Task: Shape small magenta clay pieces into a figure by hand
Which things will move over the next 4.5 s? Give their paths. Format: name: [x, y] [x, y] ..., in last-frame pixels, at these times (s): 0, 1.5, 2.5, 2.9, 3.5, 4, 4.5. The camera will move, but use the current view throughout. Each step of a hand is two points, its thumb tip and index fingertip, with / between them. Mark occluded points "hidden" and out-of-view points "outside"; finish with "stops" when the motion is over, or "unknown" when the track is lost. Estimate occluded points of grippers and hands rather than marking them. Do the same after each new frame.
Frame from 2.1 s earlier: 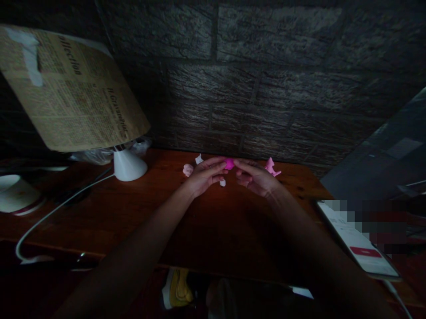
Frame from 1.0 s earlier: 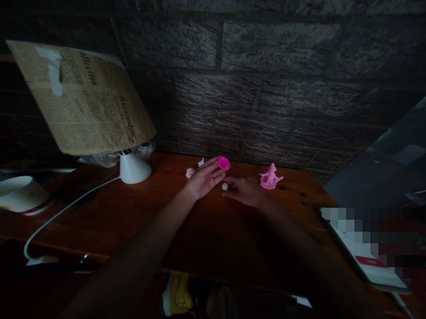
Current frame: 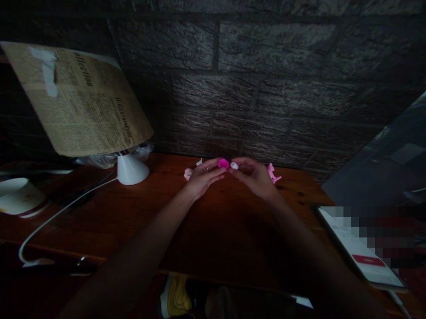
small white clay piece: [234, 166] [230, 167] [229, 169] [228, 168] [227, 166] [225, 169] [224, 170]
left hand: [225, 170]/[224, 160] [230, 179]/[226, 166] [230, 179]/[228, 166] [230, 178]/[227, 165] [226, 169]/[226, 163] stops

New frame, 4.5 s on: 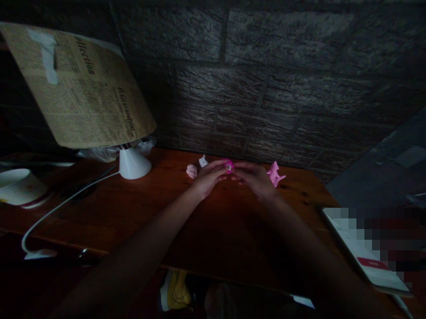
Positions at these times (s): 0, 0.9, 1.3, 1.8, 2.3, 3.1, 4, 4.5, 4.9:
right hand: [231, 169]/[230, 167] [228, 170]/[225, 165] [228, 171]/[226, 164] [231, 170]/[229, 158] [235, 165]/[231, 162] [234, 164]/[232, 162] [231, 168]/[234, 157] stops

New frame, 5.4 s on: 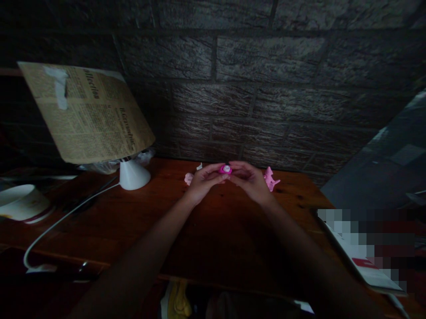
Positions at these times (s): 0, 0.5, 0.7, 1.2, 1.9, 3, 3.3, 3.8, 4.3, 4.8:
magenta clay ball: [226, 170] [227, 171] [227, 178] [226, 185] [223, 187] [230, 170] [227, 169] stops
small white clay piece: [227, 168] [228, 167] [228, 174] [225, 182] [221, 184] [231, 165] [230, 165] [227, 166] [225, 164] [227, 168]
larger white clay lump: [200, 167] [200, 167] [200, 167] [201, 169] [210, 165] [202, 169] stops
left hand: [228, 177]/[226, 165] [226, 172]/[225, 171] [220, 173]/[218, 169] [202, 176]/[199, 167] [207, 172]/[210, 158] [228, 173]/[226, 165] [226, 172]/[225, 165] [220, 171]/[221, 165] [219, 167]/[220, 160] [222, 170]/[222, 165]
right hand: [227, 177]/[229, 166] [226, 178]/[226, 167] [227, 184]/[224, 175] [228, 197]/[224, 184] [229, 181]/[227, 178] [234, 169]/[232, 164] [232, 169]/[232, 163] [230, 171]/[230, 162] [227, 172]/[229, 162] [227, 171]/[225, 168]

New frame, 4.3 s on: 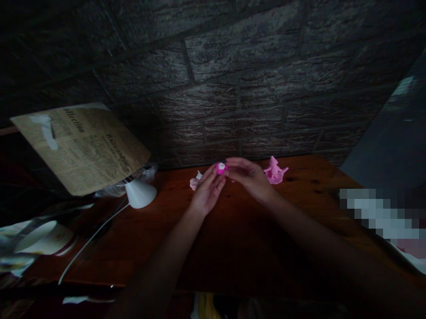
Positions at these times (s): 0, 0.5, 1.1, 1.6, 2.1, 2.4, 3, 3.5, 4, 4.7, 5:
magenta clay ball: [222, 169] [224, 171] [223, 172] [223, 173] [225, 174] stops
small white clay piece: [222, 166] [225, 169] [222, 168] [223, 170] [225, 172] [225, 173] [224, 174] [225, 175] stops
left hand: [217, 170]/[217, 162] [221, 172]/[220, 166] [219, 171]/[217, 167] [222, 172]/[220, 169] [224, 172]/[224, 169] [225, 174]/[226, 169] [223, 173]/[224, 168] [224, 174]/[223, 167] [225, 177]/[219, 162] [225, 174]/[226, 170] [227, 175]/[227, 171]
right hand: [224, 173]/[225, 163] [224, 172]/[222, 170] [227, 176]/[225, 173] [228, 178]/[224, 178] [226, 175]/[225, 171] [225, 177]/[222, 174] [227, 173]/[222, 171] [227, 173]/[225, 173] [228, 173]/[222, 174] [227, 173]/[225, 176] [229, 172]/[226, 176]

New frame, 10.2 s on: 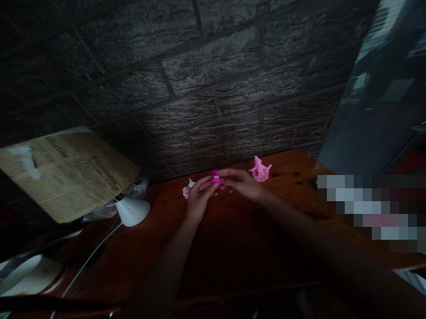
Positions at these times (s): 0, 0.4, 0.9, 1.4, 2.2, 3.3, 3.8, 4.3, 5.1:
magenta clay ball: [216, 180] [217, 179] [218, 184] [220, 186] [225, 195] [221, 187] [218, 188] [215, 185] [219, 186]
small white clay piece: [216, 177] [217, 176] [220, 181] [223, 184] [226, 192] [223, 184] [221, 185] [221, 179] [229, 185]
left hand: [217, 185]/[213, 177] [219, 185]/[214, 177] [223, 190]/[217, 180] [225, 189]/[221, 183] [230, 200]/[223, 196] [228, 193]/[221, 182] [223, 193]/[223, 179] stops
right hand: [219, 181]/[214, 175] [221, 177]/[218, 177] [219, 179]/[219, 184] [220, 185]/[221, 186] [225, 189]/[226, 191] [220, 184]/[223, 189] [218, 187]/[221, 191] [221, 177]/[223, 182] [217, 188]/[217, 188]

